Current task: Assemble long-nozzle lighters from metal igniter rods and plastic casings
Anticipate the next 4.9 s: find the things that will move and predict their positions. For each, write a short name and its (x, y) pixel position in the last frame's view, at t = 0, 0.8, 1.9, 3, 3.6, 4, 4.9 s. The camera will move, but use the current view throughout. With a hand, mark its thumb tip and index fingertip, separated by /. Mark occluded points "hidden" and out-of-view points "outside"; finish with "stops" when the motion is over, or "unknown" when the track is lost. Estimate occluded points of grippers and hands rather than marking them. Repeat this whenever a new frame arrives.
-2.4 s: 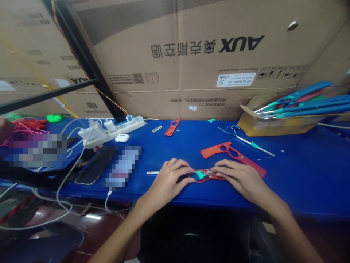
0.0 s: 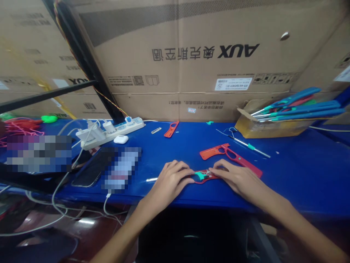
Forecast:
red long-nozzle lighter with green trigger: (201, 176) (198, 176) (200, 171) (196, 171) (198, 173) stops
red plastic casing cover: (242, 160) (242, 160) (236, 150) (201, 164) (204, 167) stops
left hand: (194, 180)/(196, 174) (185, 174)/(187, 177) (182, 170)/(188, 167) (182, 173)/(185, 164) (185, 171)/(190, 167) stops
right hand: (220, 173)/(208, 171) (214, 180)/(204, 175) (237, 162)/(234, 154) (207, 175)/(198, 170) (212, 175)/(206, 168) (214, 176)/(208, 171) (216, 174)/(209, 169)

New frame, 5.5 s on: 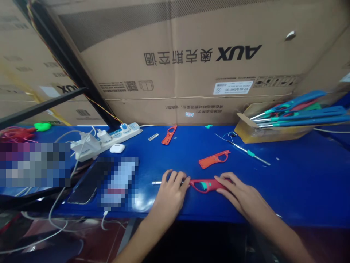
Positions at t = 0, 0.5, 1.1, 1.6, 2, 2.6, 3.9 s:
red long-nozzle lighter with green trigger: (202, 186) (204, 182) (205, 191) (204, 193) (203, 200) (200, 191) (210, 196)
red plastic casing cover: (209, 185) (211, 183) (212, 193) (211, 196) (210, 202) (208, 193) hidden
left hand: (187, 183)/(191, 178) (187, 182)/(195, 174) (193, 186)/(198, 183) (178, 186)/(181, 180) (191, 194)/(193, 190) (189, 194)/(193, 185) (225, 208)/(218, 192)
right hand: (221, 188)/(215, 178) (223, 186)/(219, 177) (219, 197)/(215, 187) (224, 203)/(218, 194) (215, 209)/(215, 204) (216, 191)/(212, 185) (229, 190)/(224, 193)

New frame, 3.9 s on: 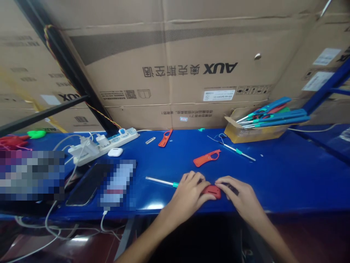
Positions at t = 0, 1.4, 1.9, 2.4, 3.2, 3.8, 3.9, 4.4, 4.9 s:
small dark-handled screwdriver: hidden (247, 176) (242, 182) (239, 180) (238, 180) (234, 180) (234, 180) (229, 178) (228, 176)
left hand: (217, 199)/(211, 186) (215, 196)/(217, 186) stops
right hand: (219, 183)/(216, 186) (242, 180)/(242, 172) (240, 181)/(246, 175) (238, 180)/(245, 172) (235, 181)/(240, 170) (234, 182)/(231, 174) (234, 182)/(231, 175) (235, 177)/(225, 164) (226, 174)/(219, 163)

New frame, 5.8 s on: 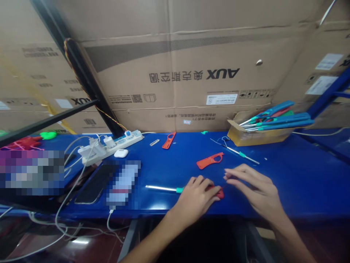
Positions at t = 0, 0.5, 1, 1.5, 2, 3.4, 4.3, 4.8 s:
red long-nozzle lighter with green trigger: (207, 192) (207, 192) (207, 191) (208, 193) (208, 192) (208, 193) (208, 192) (195, 188)
small dark-handled screwdriver: (228, 177) (230, 178) (232, 179) (231, 177) (231, 179) (229, 180) (240, 174) (229, 176)
left hand: (220, 198)/(221, 188) (220, 199)/(220, 188) (221, 200)/(219, 188) (220, 199)/(218, 189) (221, 200)/(218, 189) (220, 199)/(218, 189) (220, 199)/(218, 190) (193, 186)/(194, 179)
right hand: (230, 178)/(223, 168) (231, 177)/(220, 168) (231, 179)/(228, 174) (232, 177)/(220, 164) (233, 181)/(227, 177) (232, 184)/(226, 180) (234, 176)/(238, 173) (200, 200)/(194, 182)

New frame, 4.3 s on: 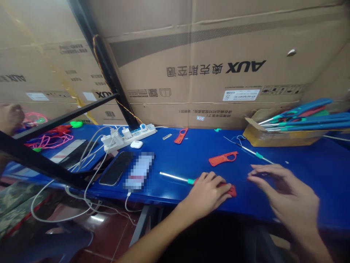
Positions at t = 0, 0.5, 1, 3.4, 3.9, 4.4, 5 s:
red long-nozzle lighter with green trigger: (220, 188) (208, 184) (209, 175) hidden hidden hidden (316, 110)
orange-red plastic casing half: (181, 136) (181, 136) (181, 136) (181, 136) (181, 136) (183, 134) (201, 158)
small dark-handled screwdriver: (258, 175) (245, 175) hidden hidden hidden hidden hidden
left hand: (233, 197)/(231, 188) (205, 181)/(206, 175) (190, 180)/(197, 180) (201, 189)/(205, 189) (204, 188)/(205, 187) (185, 145)/(183, 143) (223, 175)/(216, 173)
right hand: (252, 175)/(256, 173) (211, 196)/(206, 178) (210, 180)/(212, 180) unknown

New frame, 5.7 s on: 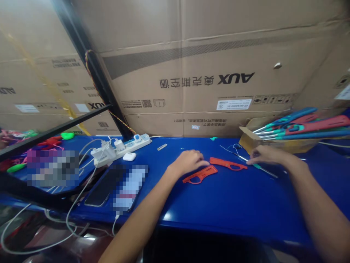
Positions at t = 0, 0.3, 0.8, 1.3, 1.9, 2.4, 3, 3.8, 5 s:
orange-red plastic casing half: (200, 175) (214, 182) (209, 179) stops
metal igniter rod with green collar and wires: (257, 166) (254, 163) (236, 145) (235, 149) (235, 150) (230, 152) (229, 152) (221, 150) (220, 147)
left hand: (208, 163)/(201, 162) (224, 180)/(218, 167) (213, 149)/(193, 124) (210, 144)/(207, 136) (207, 139)/(210, 144) (210, 145)/(208, 144) (212, 153)/(213, 148) (217, 154)/(223, 152) (212, 148)/(215, 152)
right hand: (245, 160)/(253, 161) (238, 156)/(244, 159) (231, 147)/(223, 142) (228, 151)/(221, 147) (228, 150)/(220, 149) (226, 153)/(218, 152) (228, 153)/(223, 152) (229, 150)/(222, 148) (228, 148)/(223, 145)

